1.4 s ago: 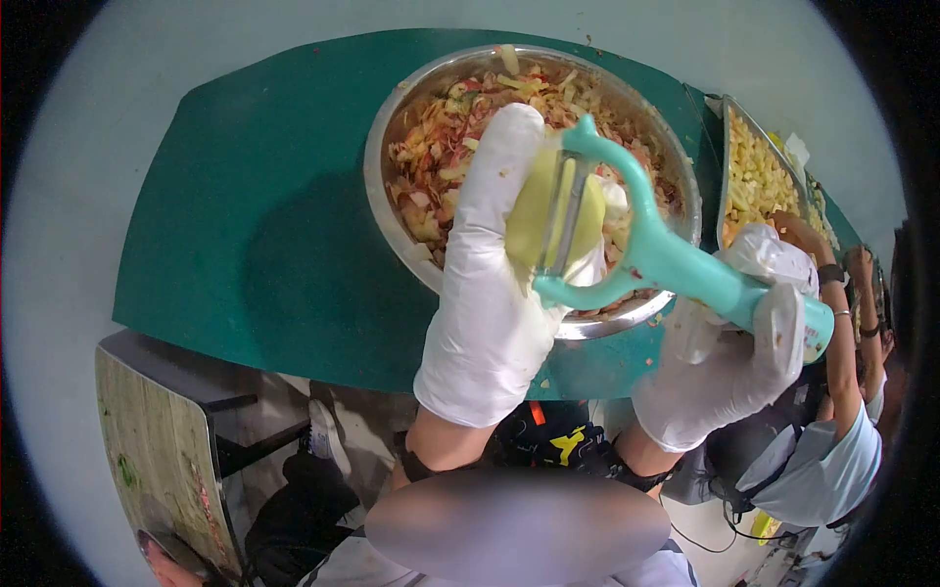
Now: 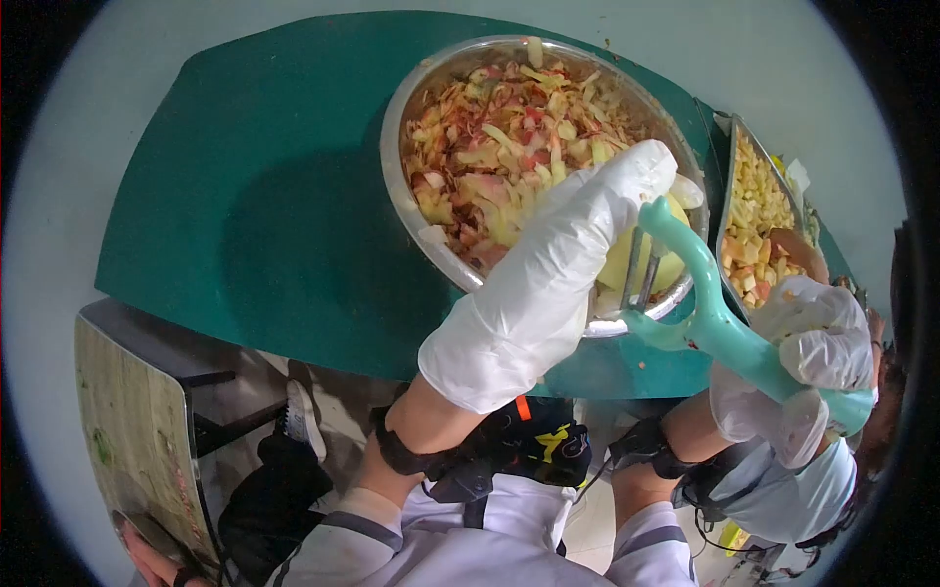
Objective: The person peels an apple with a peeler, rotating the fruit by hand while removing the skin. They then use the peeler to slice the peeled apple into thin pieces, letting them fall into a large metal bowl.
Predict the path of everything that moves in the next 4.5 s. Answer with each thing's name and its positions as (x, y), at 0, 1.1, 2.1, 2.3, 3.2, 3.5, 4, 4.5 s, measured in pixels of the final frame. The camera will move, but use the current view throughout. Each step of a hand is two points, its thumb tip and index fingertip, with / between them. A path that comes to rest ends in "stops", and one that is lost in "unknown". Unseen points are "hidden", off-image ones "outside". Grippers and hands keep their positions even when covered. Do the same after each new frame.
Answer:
peeled yellow apple: (643, 249) (605, 211) (635, 227) (603, 181) (609, 196) (604, 188) (616, 189) (619, 180)
turquoise Y-shaped peeler: (715, 326) (697, 279) (783, 253) (750, 224) (733, 257) (720, 255) (717, 239) (722, 231)
left hand: (610, 166)/(645, 165) (600, 203)/(583, 124) (612, 154)/(648, 162) (536, 121)/(599, 120) (528, 108)/(616, 122) (542, 118)/(604, 129) (598, 134)/(623, 135) (593, 112)/(623, 124)
right hand: (812, 313)/(824, 303) (762, 310)/(772, 312) (840, 303)/(862, 275) (780, 276)/(822, 255) (764, 289)/(784, 277) (783, 303)/(785, 261) (806, 302)/(802, 266) (783, 263)/(780, 242)

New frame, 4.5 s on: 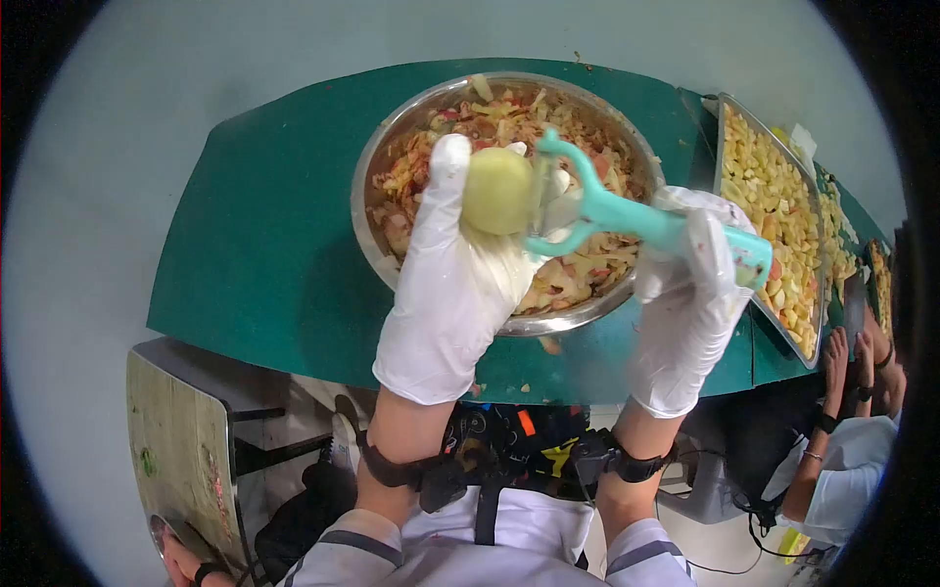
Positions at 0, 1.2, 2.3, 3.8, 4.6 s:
peeled yellow apple: (499, 192) (498, 206) (502, 231) (495, 216) (485, 214)
turquoise Y-shaped peeler: (605, 210) (653, 229) (610, 250) (640, 230) (580, 219)
left hand: (443, 147)/(506, 141) (425, 156)/(535, 174) (448, 156)/(522, 144) (447, 183)/(471, 141) (435, 187)/(454, 149)
right hand: (691, 223)/(691, 202) (746, 238)/(728, 205) (739, 256)/(711, 231) (731, 233)/(711, 219) (680, 232)/(671, 217)

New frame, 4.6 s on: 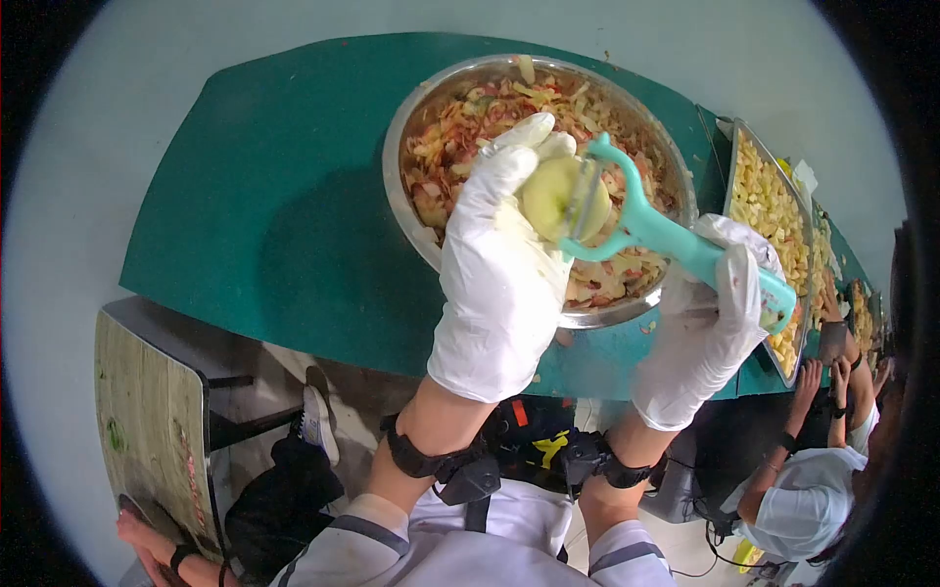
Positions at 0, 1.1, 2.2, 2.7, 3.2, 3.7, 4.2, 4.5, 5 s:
peeled yellow apple: (564, 200) (569, 275) (565, 226) (584, 180) (614, 227) (648, 282) (651, 290) (653, 304) (650, 288)
turquoise Y-shaped peeler: (643, 222) (721, 291) (747, 277) (732, 291) (756, 318) (729, 300) (780, 303) (728, 320) (743, 307)
left hand: (522, 161)/(536, 126) (464, 143)/(570, 139) (507, 147)/(576, 162) (638, 194)/(608, 129) (669, 256)/(647, 171) (681, 313)/(678, 244) (673, 310)/(678, 246) (673, 327)/(678, 253) (670, 315)/(671, 250)
right hand: (735, 252)/(725, 236) (804, 296)/(776, 289) (822, 301)/(804, 265) (799, 309)/(787, 290) (816, 337)/(804, 311) (791, 311)/(790, 294) (814, 292)/(814, 294) (812, 296)/(809, 285) (820, 293)/(815, 273)

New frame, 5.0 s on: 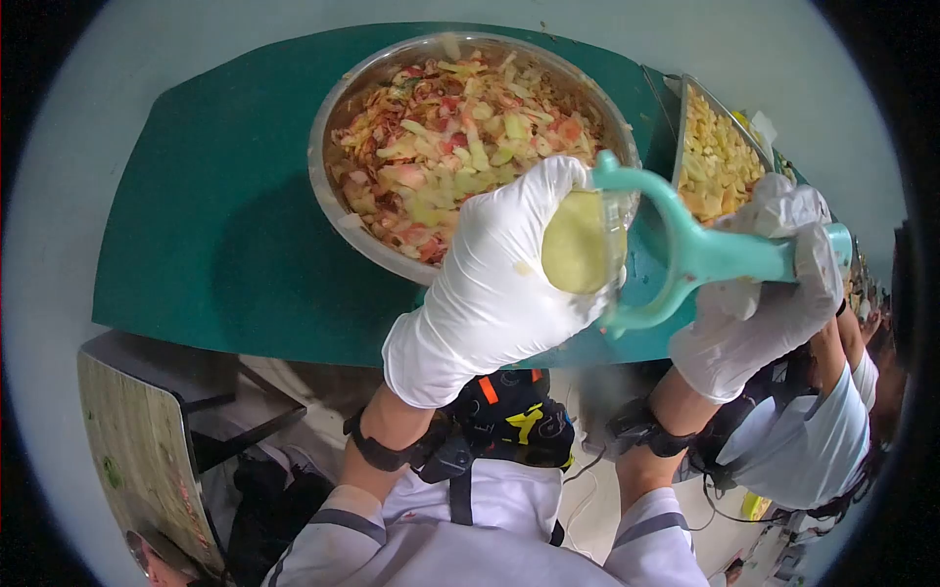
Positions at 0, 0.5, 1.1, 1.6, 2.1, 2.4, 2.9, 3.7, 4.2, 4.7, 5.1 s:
peeled yellow apple: (583, 242) (564, 250) (524, 235) (452, 175) (459, 160) (465, 149) (432, 190) (490, 217) (484, 223) (531, 174) (575, 229)
turquoise Y-shaped peeler: (695, 252) (665, 273) (754, 193) (691, 125) (698, 183) (679, 171) (624, 222) (639, 293) (669, 255) (738, 231) (673, 251)
left hand: (610, 269)/(600, 199) (618, 305)/(606, 225) (578, 276)/(576, 183) (516, 195)/(450, 123) (506, 179)/(458, 93) (511, 173)/(427, 67) (326, 123)/(441, 97) (417, 144)/(469, 102) (419, 131)/(495, 124) (597, 212)/(561, 132) (638, 276)/(604, 185)
right hand: (782, 227)/(774, 207) (769, 223)/(751, 234) (828, 202)/(801, 176) (751, 126)/(737, 127) (735, 180)/(725, 179) (738, 178)/(721, 179) (740, 213)/(702, 196) (773, 275)/(757, 242) (792, 270)/(760, 232) (808, 269)/(782, 234) (805, 264)/(783, 228)

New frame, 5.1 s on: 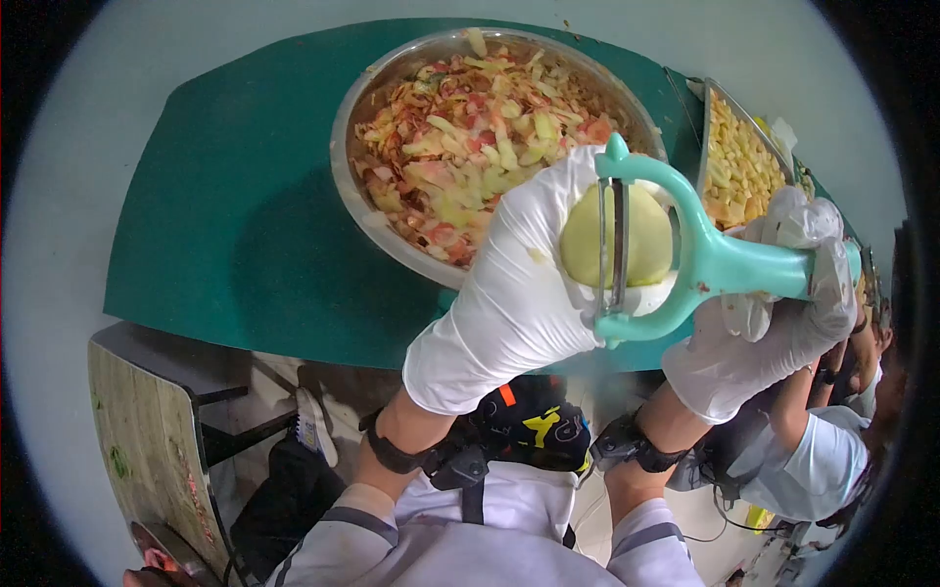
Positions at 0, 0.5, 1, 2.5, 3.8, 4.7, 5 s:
peeled yellow apple: (615, 236) (628, 276) (638, 287) (548, 178) (564, 192) (542, 189) (541, 186)
turquoise Y-shaped peeler: (708, 261) (767, 272) (775, 268) (689, 222) (707, 254) (685, 242) (707, 228)
left hand: (678, 287)/(645, 191) (667, 373)/(679, 266) (666, 388)/(680, 240) (482, 121)/(537, 107) (508, 126)/(563, 119) (483, 120)/(531, 107) (492, 126)/(530, 113)
right hand: (834, 280)/(814, 243) (847, 261)/(827, 229) (838, 255)/(818, 221) (805, 239)/(772, 208) (782, 257)/(774, 238) (748, 239)/(749, 247) (757, 240)/(762, 252)

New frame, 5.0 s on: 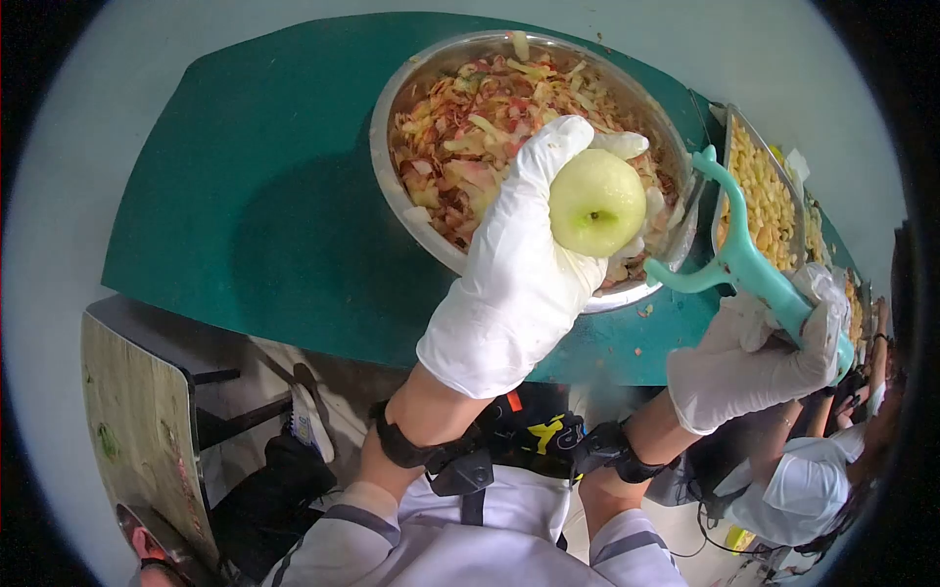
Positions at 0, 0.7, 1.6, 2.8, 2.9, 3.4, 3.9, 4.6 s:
peeled yellow apple: (596, 203) (594, 195) (632, 234) (565, 169) (573, 170) (587, 200) (606, 225) (603, 209)
turquoise Y-shaped peeler: (740, 260) (657, 241) (702, 273) (706, 243) (685, 247) (690, 245) (663, 265) (711, 257)
left hand: (559, 139)/(589, 129) (565, 139)/(605, 120) (616, 149)/(652, 155) (509, 116)/(562, 105) (515, 116)/(565, 105) (570, 137)/(575, 107) (572, 131)/(624, 147) (595, 212)/(576, 115)
right hand: (783, 276)/(786, 287) (711, 257)/(742, 247) (767, 272)/(786, 261) (757, 281)/(765, 266) (723, 277)/(744, 261) (755, 280)/(752, 265) (740, 287)/(745, 254) (750, 255)/(765, 242)

